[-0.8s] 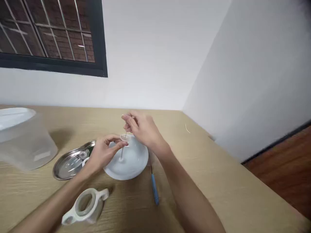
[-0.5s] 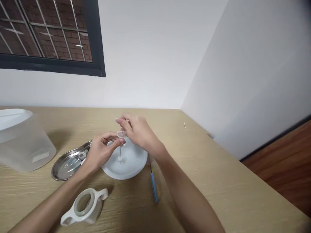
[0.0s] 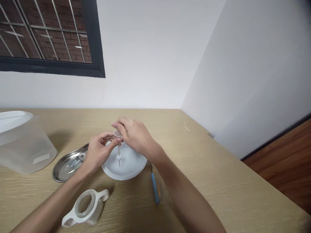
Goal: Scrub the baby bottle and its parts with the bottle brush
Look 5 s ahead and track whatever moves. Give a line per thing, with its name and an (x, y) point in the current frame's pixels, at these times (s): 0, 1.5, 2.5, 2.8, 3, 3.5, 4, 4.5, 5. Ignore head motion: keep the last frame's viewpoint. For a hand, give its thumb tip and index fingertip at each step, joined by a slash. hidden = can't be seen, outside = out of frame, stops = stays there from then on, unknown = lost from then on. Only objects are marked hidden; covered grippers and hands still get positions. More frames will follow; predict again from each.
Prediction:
clear bottle straw with round top and white weight: (119, 145) (121, 147) (122, 146) (122, 145) (122, 146) (120, 144) (118, 142) (114, 141) (121, 146)
thin wire straw brush: (119, 144) (126, 127) (123, 129) (123, 128) (123, 130) (120, 132) (119, 132) (114, 141) (122, 131)
left hand: (123, 139)/(121, 139) (126, 143)/(125, 144) (125, 140)/(125, 139) (124, 140)/(124, 139) (125, 140)/(124, 140) (122, 138)/(122, 137) (121, 137)/(119, 136) (118, 134)/(117, 133) (125, 143)/(124, 143)
right hand: (116, 124)/(118, 132) (127, 109)/(128, 115) (119, 115)/(123, 125) (120, 115)/(124, 124) (118, 116)/(121, 124) (115, 120)/(118, 128) (118, 117)/(117, 120) (114, 122)/(113, 127) (125, 109)/(124, 117)

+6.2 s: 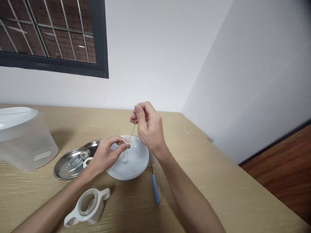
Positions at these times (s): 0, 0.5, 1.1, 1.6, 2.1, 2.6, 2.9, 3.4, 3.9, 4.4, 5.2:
clear bottle straw with round top and white weight: (125, 148) (126, 149) (125, 148) (125, 148) (124, 146) (121, 143) (123, 144) (126, 145) (127, 149) stops
thin wire straw brush: (133, 130) (132, 130) (131, 131) (131, 132) (128, 132) (123, 137) (123, 133) (130, 130) (128, 135) (127, 140) (127, 143)
left hand: (129, 144)/(130, 145) (131, 144)/(131, 146) (130, 144)/(130, 146) (131, 144)/(130, 145) (129, 141)/(128, 143) (124, 137)/(124, 137) (126, 140)/(126, 140) (131, 143)/(129, 145) (129, 142)/(130, 146) (129, 143)/(132, 143) (128, 142)/(131, 143)
right hand: (138, 106)/(134, 113) (140, 105)/(136, 112) (139, 106)/(135, 113) (138, 106)/(134, 114) (132, 111)/(130, 118) (125, 115)/(122, 122) (125, 115)/(121, 122) (136, 107)/(132, 114) (131, 113)/(127, 118) (130, 113)/(126, 119) (129, 114)/(125, 120)

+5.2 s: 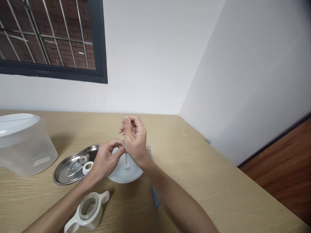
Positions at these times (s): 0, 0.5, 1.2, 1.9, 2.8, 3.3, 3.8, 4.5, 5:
clear bottle straw with round top and white weight: (126, 154) (123, 151) (119, 147) (127, 155) (126, 156) (124, 157) (119, 149) (121, 152) (125, 155)
thin wire straw brush: (125, 146) (123, 153) (119, 147) (129, 141) (126, 149) (124, 154) (119, 151) (120, 149) (130, 136)
left hand: (127, 145)/(130, 146) (126, 142)/(127, 141) (122, 140)/(121, 142) (131, 150)/(130, 153) (128, 147)/(129, 151) (128, 147)/(128, 150) (123, 141)/(123, 142) (125, 144)/(122, 144) (131, 150)/(126, 151)
right hand: (126, 119)/(123, 124) (121, 121)/(119, 125) (118, 122)/(115, 126) (136, 114)/(131, 119) (133, 117)/(126, 121) (132, 119)/(127, 124) (122, 122)/(117, 127) (122, 120)/(120, 124) (137, 111)/(135, 116)

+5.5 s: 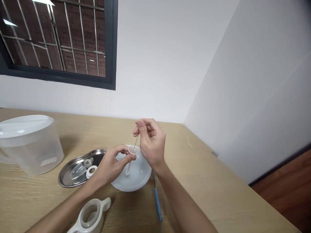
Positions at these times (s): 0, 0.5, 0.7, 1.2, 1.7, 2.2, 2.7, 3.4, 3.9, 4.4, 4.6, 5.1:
clear bottle straw with round top and white weight: (130, 162) (131, 163) (132, 163) (131, 162) (124, 154) (128, 158) (132, 163) (133, 167) (132, 164) (124, 157) (122, 154) (120, 152)
thin wire straw brush: (136, 143) (135, 144) (133, 152) (130, 155) (124, 157) (128, 157) (137, 144) (135, 150) (134, 149) (123, 158) (121, 155) (121, 150)
left hand: (135, 154)/(135, 157) (135, 154)/(135, 156) (134, 154)/(136, 156) (133, 153)/(134, 155) (130, 147)/(129, 147) (131, 152)/(131, 155) (134, 157)/(136, 161) (135, 157)/(138, 160) (134, 157)/(138, 158) (129, 149)/(129, 147) (127, 147)/(127, 146) (126, 147)/(125, 146)
right hand: (140, 121)/(137, 125) (139, 122)/(134, 126) (137, 124)/(133, 127) (133, 127)/(129, 131) (128, 130)/(124, 132) (132, 128)/(128, 131) (143, 123)/(139, 125) (142, 125)/(137, 127) (139, 126)/(135, 128) (127, 131)/(124, 133) (128, 131)/(125, 132) (128, 129)/(125, 132)

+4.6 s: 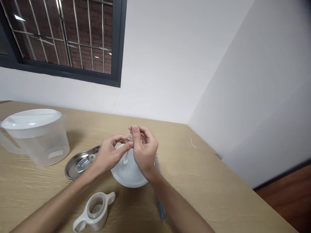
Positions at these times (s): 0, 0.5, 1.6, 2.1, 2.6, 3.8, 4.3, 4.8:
clear bottle straw with round top and white weight: (128, 151) (126, 148) (132, 152) (113, 135) (73, 154) (92, 156) stops
thin wire straw brush: (128, 151) (128, 146) (172, 130) (163, 128) (182, 128) (162, 130) (145, 160) (142, 162)
left hand: (133, 144)/(133, 143) (132, 143)/(131, 143) (136, 150)/(134, 150) (115, 130)/(113, 130) (82, 145)/(79, 149) (96, 140)/(91, 149) (45, 177)/(65, 192) (90, 218)/(83, 190)
right hand: (135, 128)/(132, 128) (135, 126)/(132, 129) (196, 108)/(188, 112) (185, 107)/(177, 111) (197, 106)/(189, 109) (170, 113)/(164, 115) (160, 147)/(157, 151) (165, 159)/(163, 164)

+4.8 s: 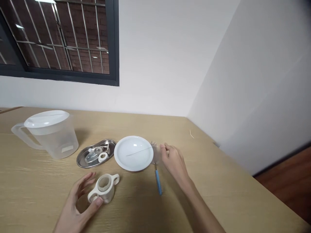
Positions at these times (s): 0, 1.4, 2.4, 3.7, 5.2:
baby bottle with two white handles: (105, 189) (101, 140) (102, 151) (103, 154) (106, 156)
bottle brush with blue handle: (156, 168) (151, 131) (144, 155) (143, 162) (141, 160)
left hand: (101, 191)/(93, 173) (109, 142)/(104, 133) (105, 154)/(108, 143) (103, 156)/(110, 147) (106, 159)/(113, 148)
right hand: (161, 147)/(160, 151) (158, 140)/(156, 137) (156, 159)/(149, 155) (153, 162)/(148, 165) (152, 165)/(152, 161)

